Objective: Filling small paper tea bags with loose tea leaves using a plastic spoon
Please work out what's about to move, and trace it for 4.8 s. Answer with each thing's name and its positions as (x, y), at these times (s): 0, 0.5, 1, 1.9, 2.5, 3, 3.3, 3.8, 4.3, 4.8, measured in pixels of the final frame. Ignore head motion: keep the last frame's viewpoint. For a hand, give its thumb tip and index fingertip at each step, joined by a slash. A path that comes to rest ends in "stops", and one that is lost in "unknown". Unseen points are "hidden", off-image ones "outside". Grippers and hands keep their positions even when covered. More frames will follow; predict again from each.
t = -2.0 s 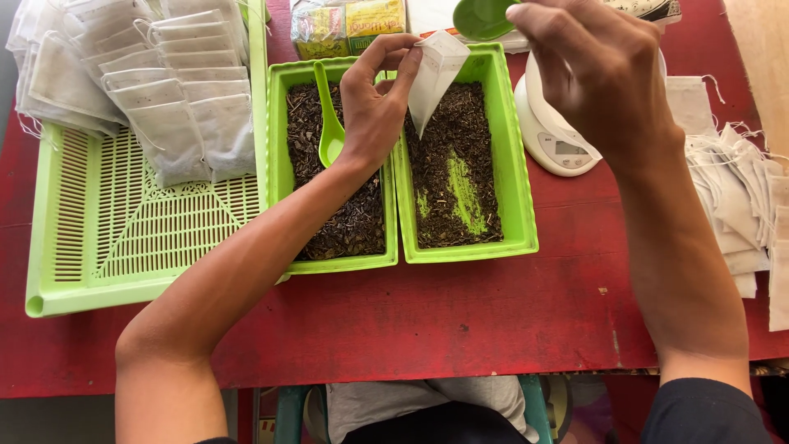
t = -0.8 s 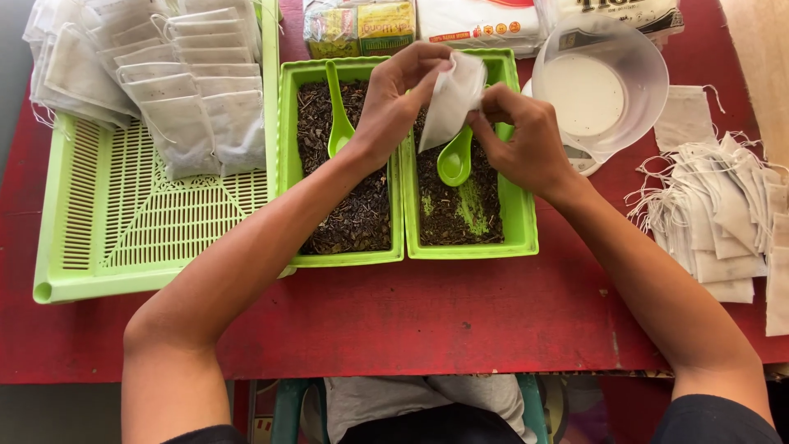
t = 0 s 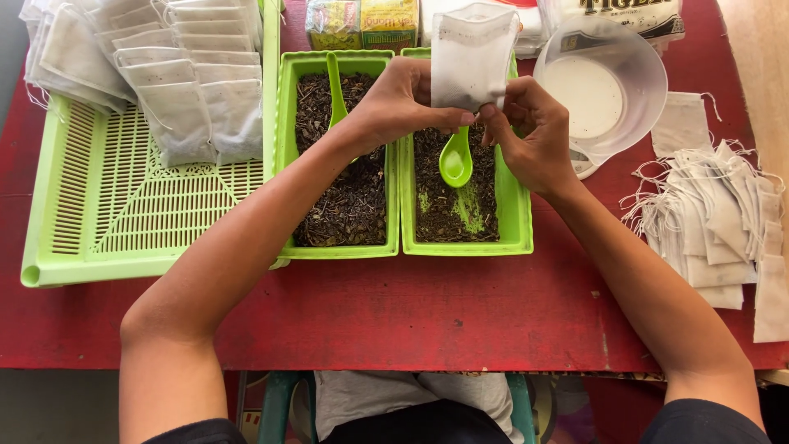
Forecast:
white drawstring tea bag: (471, 59) (483, 62) (497, 67) (488, 58) (503, 89) (496, 104) (491, 105) (467, 108) (492, 86) (496, 67)
left hand: (474, 123)/(468, 107) (477, 120)/(477, 99) (477, 105)/(458, 93) (475, 106)/(473, 91) (475, 108)/(466, 98) (476, 125)/(480, 91) (479, 119)/(479, 99) (474, 110)/(476, 90) (471, 113)/(472, 81) (465, 85)/(458, 82)
right hand: (482, 110)/(494, 105) (482, 109)/(500, 103) (485, 107)/(493, 86) (488, 105)/(498, 100) (499, 108)/(483, 128) (489, 117)/(479, 123) (485, 118)/(479, 98) (478, 116)/(474, 89) (487, 105)/(470, 115) (485, 105)/(497, 71)

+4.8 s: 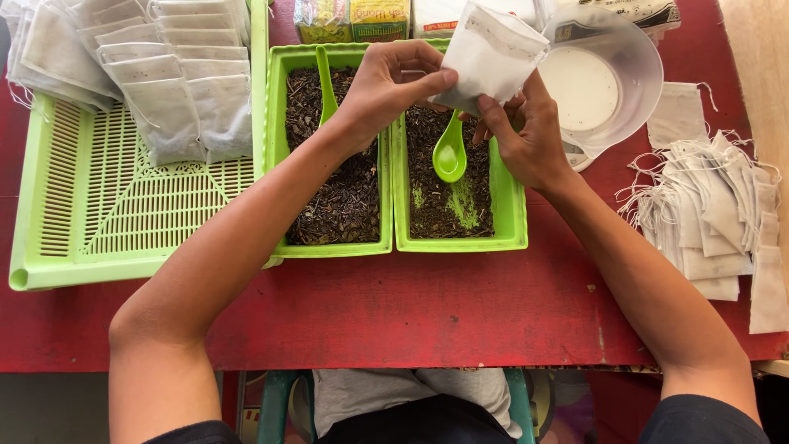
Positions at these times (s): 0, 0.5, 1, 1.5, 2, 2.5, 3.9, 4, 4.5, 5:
white drawstring tea bag: (488, 59) (491, 70) (474, 73) (469, 92) (443, 67) (437, 58) (424, 64) (424, 62) (420, 61) (426, 67)
green plastic soup spoon: (454, 136) (454, 136) (454, 136) (454, 136) (454, 136) (454, 136) (485, 68) (481, 70) (481, 55) (476, 66)
left hand: (457, 79)/(450, 76) (462, 90)/(459, 88) (469, 91)/(459, 58) (464, 88)/(464, 71) (438, 49)/(439, 38) (426, 38)/(431, 21) (416, 41)/(417, 42) (412, 39)/(414, 38) (411, 40)/(401, 41) (416, 43)/(409, 47)
right hand: (478, 99)/(490, 64) (474, 108)/(484, 89) (460, 117)/(490, 123) (485, 93)/(492, 93) (478, 100)/(488, 84) (469, 98)/(478, 85) (482, 29)/(484, 51) (476, 37)/(478, 49) (487, 41)/(484, 42) (475, 79)/(467, 54)

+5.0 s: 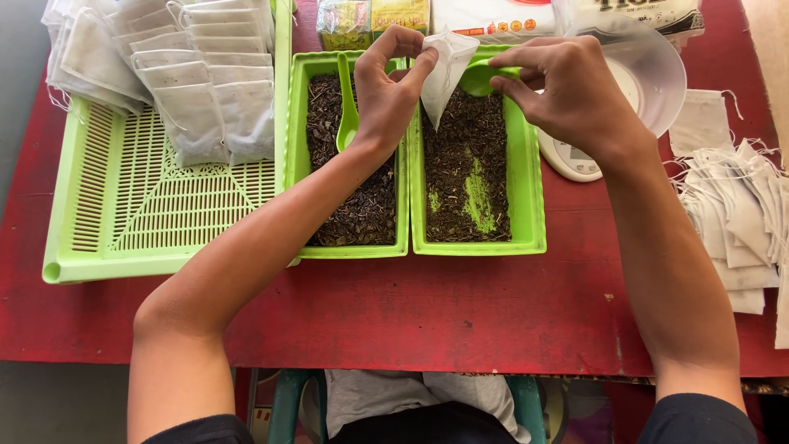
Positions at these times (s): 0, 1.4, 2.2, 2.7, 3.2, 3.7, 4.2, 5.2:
white drawstring tea bag: (445, 73) (448, 77) (463, 77) (467, 86) (463, 85) (445, 63) stops
green plastic soup spoon: (496, 72) (514, 76) (571, 12) (555, 22) (530, 29) (515, 63) (500, 80) (516, 62)
left hand: (436, 49)/(429, 53) (439, 52)/(444, 56) (457, 60)/(457, 49) (462, 66)/(464, 55) (457, 60)/(460, 48) (436, 42)/(433, 28) (441, 46)/(438, 34) (435, 44)/(437, 36)
right hand: (494, 85)/(486, 60) (516, 72)/(519, 68) outside (569, 13)/outside (534, 36)/(541, 18) (517, 68)/(522, 49) (499, 87)/(509, 67) (520, 57)/(529, 46)

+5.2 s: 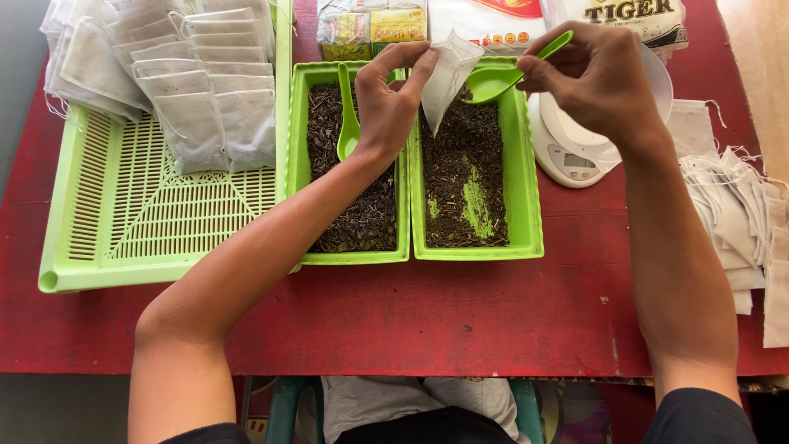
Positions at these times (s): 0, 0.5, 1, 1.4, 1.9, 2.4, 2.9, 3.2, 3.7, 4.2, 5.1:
white drawstring tea bag: (446, 78) (459, 89) (462, 98) (462, 100) (438, 73) (442, 78) (444, 80) (446, 80) (458, 90) (456, 88) (443, 90)
green plastic soup spoon: (514, 73) (566, 23) (541, 39) (526, 46) (518, 64) (491, 83) (500, 92) (501, 92) (555, 27) (528, 27) (469, 160)
left hand: (436, 55)/(438, 47) (453, 68)/(454, 60) (456, 71)/(459, 64) (458, 71)/(461, 62) (425, 49)/(421, 45) (430, 50)/(427, 50) (435, 51)/(430, 50) (434, 52)/(431, 51) (453, 70)/(454, 60) (442, 62)/(448, 53) (436, 62)/(439, 47)
right hand: (517, 68)/(525, 58) (589, 2)/(596, 12) (555, 39)/(566, 18) (529, 56)/(541, 41) (524, 67)/(523, 52) (492, 90)/(496, 76) (498, 96)/(503, 83) (502, 94)/(506, 81) (566, 17)/(575, 13) (538, 38)/(543, 30) (471, 122)/(474, 96)

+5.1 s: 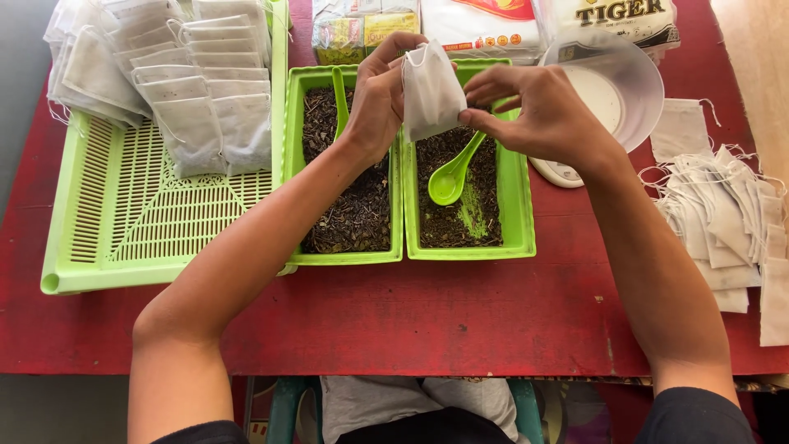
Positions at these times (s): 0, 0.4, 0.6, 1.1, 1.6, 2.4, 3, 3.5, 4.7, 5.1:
white drawstring tea bag: (432, 92) (461, 33) (470, 30) (462, 34) (459, 32) (459, 67) (468, 52) (465, 58) (471, 56) (465, 67)
left hand: (424, 65)/(427, 49) (416, 57)/(437, 61) (446, 72)/(450, 61) (454, 81)/(451, 75) (449, 77)/(445, 69) (460, 96)/(455, 76) (453, 81)/(448, 71) (459, 90)/(461, 70) (464, 95)/(463, 80) (457, 92)/(463, 75)
right hand: (460, 123)/(462, 98) (487, 67)/(490, 61) (484, 72)/(485, 68) (484, 75)/(485, 74) (484, 66)/(491, 55) (480, 83)/(486, 78) (484, 88)/(489, 79) (472, 106)/(477, 71) (470, 82)/(468, 70) (465, 82)/(473, 76)

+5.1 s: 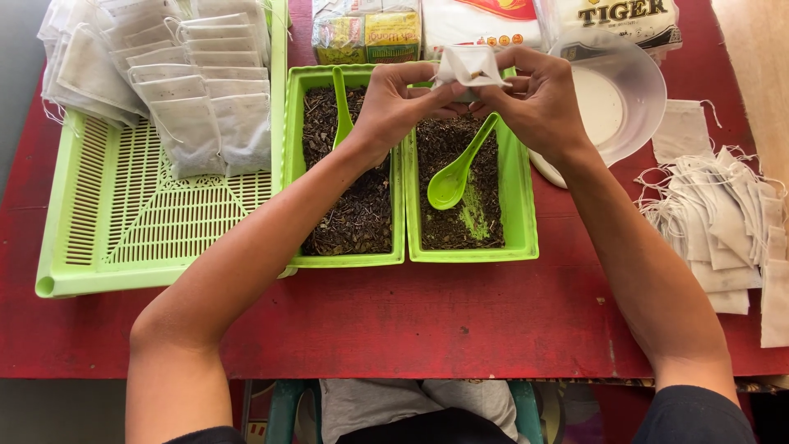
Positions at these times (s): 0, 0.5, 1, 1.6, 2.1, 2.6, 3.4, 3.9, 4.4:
left hand: (461, 95)/(466, 77) (456, 84)/(460, 78) (443, 70)/(443, 74) (449, 75)/(446, 83) (463, 91)/(467, 84) (454, 90)/(452, 80) (459, 88)/(464, 73) (465, 98)/(469, 88) (471, 112)/(477, 97)
right hand: (469, 84)/(477, 79) (468, 81)/(468, 79) (460, 105)/(472, 86) (460, 93)/(466, 80) (472, 81)/(495, 78) (482, 92)/(464, 87) (479, 69)/(481, 90) (475, 73)/(490, 102) (469, 79)/(512, 105)

